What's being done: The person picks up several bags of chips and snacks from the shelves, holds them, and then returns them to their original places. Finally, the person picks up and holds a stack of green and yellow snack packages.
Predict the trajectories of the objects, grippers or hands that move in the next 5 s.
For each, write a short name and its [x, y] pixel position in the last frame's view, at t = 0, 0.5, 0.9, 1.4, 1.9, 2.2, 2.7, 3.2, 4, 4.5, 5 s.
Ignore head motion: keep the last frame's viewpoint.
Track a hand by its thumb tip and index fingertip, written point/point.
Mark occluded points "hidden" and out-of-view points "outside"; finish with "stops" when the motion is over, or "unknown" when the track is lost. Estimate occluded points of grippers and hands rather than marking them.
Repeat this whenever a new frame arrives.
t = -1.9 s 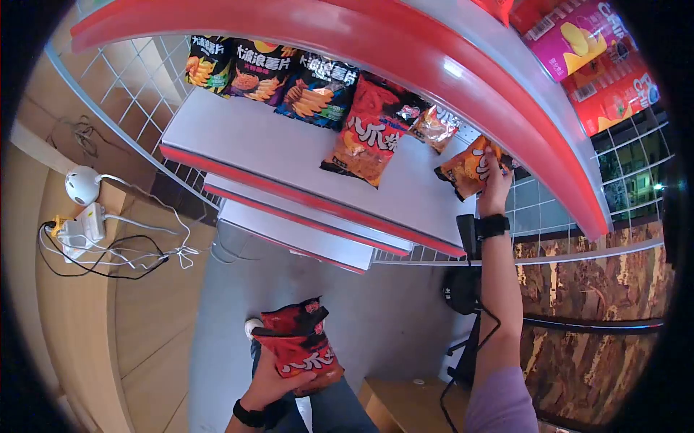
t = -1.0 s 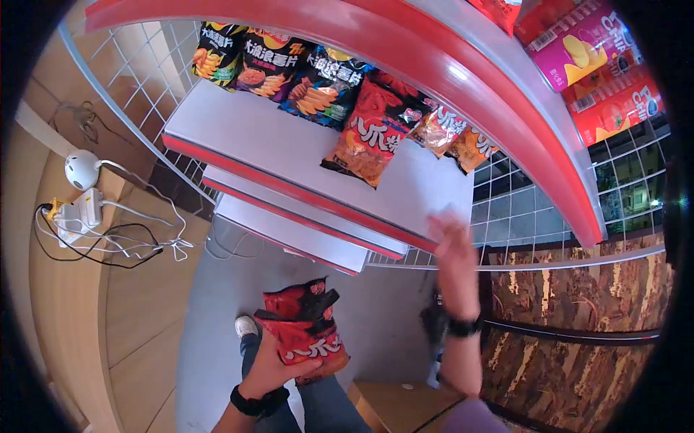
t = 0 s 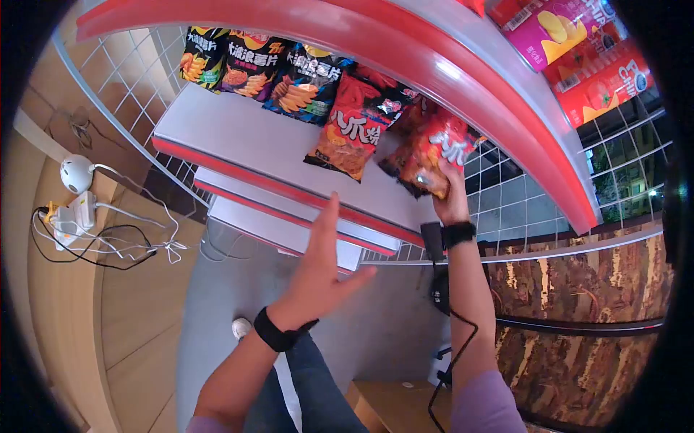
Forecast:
pair of red snack bags: [433, 152] [427, 143] [417, 153] [410, 159] outside hidden hidden hidden hidden hidden hidden
left hand: [369, 270]/[331, 195] [360, 201]/[344, 148] [362, 208]/[350, 152] [275, 303]/[234, 258] outside unknown
right hand: [443, 161]/[435, 151] [425, 146]/[440, 139] [412, 159]/[439, 147] [425, 172]/[454, 163] [217, 429]/[205, 412] unknown

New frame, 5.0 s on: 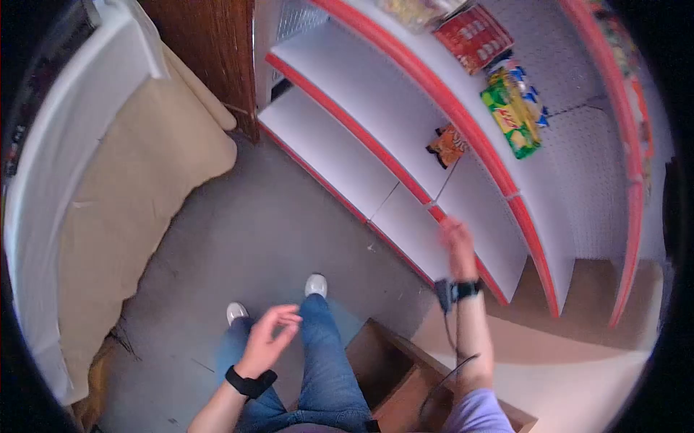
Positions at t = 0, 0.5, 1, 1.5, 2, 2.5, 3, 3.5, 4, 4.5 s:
orange snack bag: [447, 146] [454, 143] [410, 180] [340, 232] [327, 248] [327, 256] [329, 258] [336, 266] [368, 311] [421, 350]
orange snack bag: hidden hidden [450, 129] [450, 129] [452, 134] [431, 129] [430, 134] [425, 249] [403, 348] [384, 374]
left hand: [300, 331]/[303, 315] [322, 297]/[323, 285] [372, 249]/[351, 221] [344, 261]/[331, 247] [325, 267]/[304, 256] [324, 271]/[304, 259] [324, 274]/[306, 264] [337, 276]/[312, 253] [369, 323]/[390, 266] [407, 345]/[400, 346]
right hand: [449, 231]/[446, 219] [453, 150]/[460, 155] [414, 208]/[408, 191] [468, 165]/[474, 162] [467, 139]/[467, 139] [443, 136]/[444, 131] [427, 138]/[424, 135] [418, 266]/[411, 251] [393, 359]/[399, 335] [378, 378]/[391, 369]

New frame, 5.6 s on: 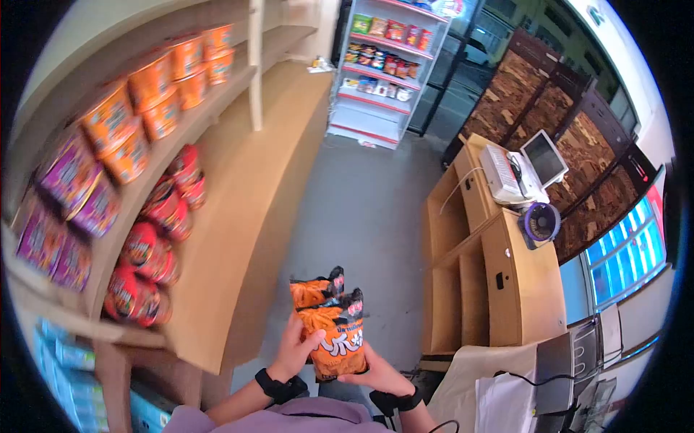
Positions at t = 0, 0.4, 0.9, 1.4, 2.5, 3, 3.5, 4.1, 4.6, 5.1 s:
orange snack bag: [314, 297] [381, 188] [370, 113] [388, 87] [380, 72] [389, 74] [395, 73] [417, 72] [416, 79] [415, 78]
orange snack bag: [336, 338] [402, 200] [385, 121] [397, 90] [412, 68] [410, 70] [409, 64] [409, 64] hidden hidden
left hand: [322, 331]/[318, 309] [382, 203]/[379, 199] [368, 115]/[370, 120] [385, 88]/[385, 90] [385, 77]/[380, 74] [395, 78]/[388, 76] [401, 77]/[394, 76] [394, 77]/[381, 75] [390, 81]/[377, 80] [386, 80]/[375, 81]
right hand: [339, 380]/[346, 340] [403, 241]/[401, 223] [392, 149]/[389, 142] [400, 109]/[401, 106] [416, 74]/[416, 75] [416, 70]/[414, 72] [406, 79]/[407, 77] [414, 74]/[414, 75] [415, 81]/[417, 82] [411, 90]/[415, 87]

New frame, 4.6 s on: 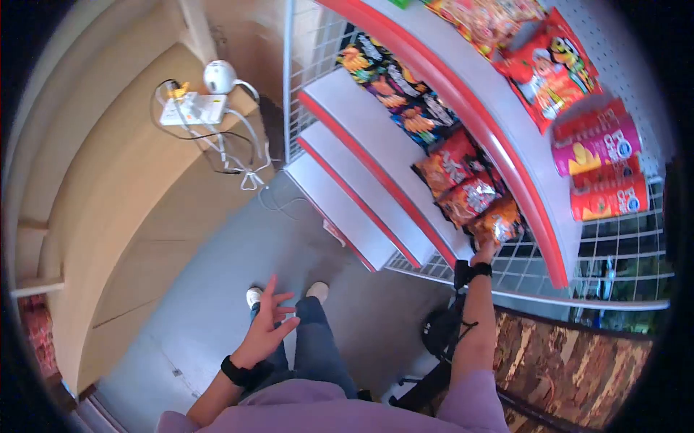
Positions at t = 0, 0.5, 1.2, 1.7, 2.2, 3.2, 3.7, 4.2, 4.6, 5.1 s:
left hand: [296, 322]/[271, 278] [238, 351]/[211, 319] [131, 430]/[121, 419] outside outside unknown
right hand: [487, 231]/[493, 232] [457, 248]/[479, 236] [171, 336]/[172, 320] [67, 359]/[66, 359] [98, 423]/[100, 426] unknown

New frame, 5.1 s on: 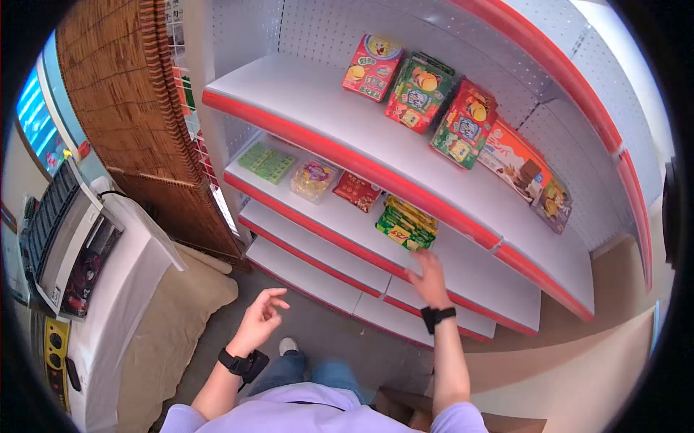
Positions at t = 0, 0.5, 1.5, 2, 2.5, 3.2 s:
stack of green and yellow snack packages: [408, 224] [402, 226] [402, 228] [382, 271] [354, 311] [310, 340]
left hand: [276, 320]/[285, 296] [310, 321]/[299, 295] [364, 313]/[358, 297] [386, 299]/[343, 271] [358, 312]/[358, 297] [282, 360]/[288, 321]
right hand: [408, 272]/[413, 254] [399, 242]/[405, 207] [403, 245]/[408, 207] [386, 290]/[384, 245] [375, 319]/[357, 273] [411, 209]/[416, 191]

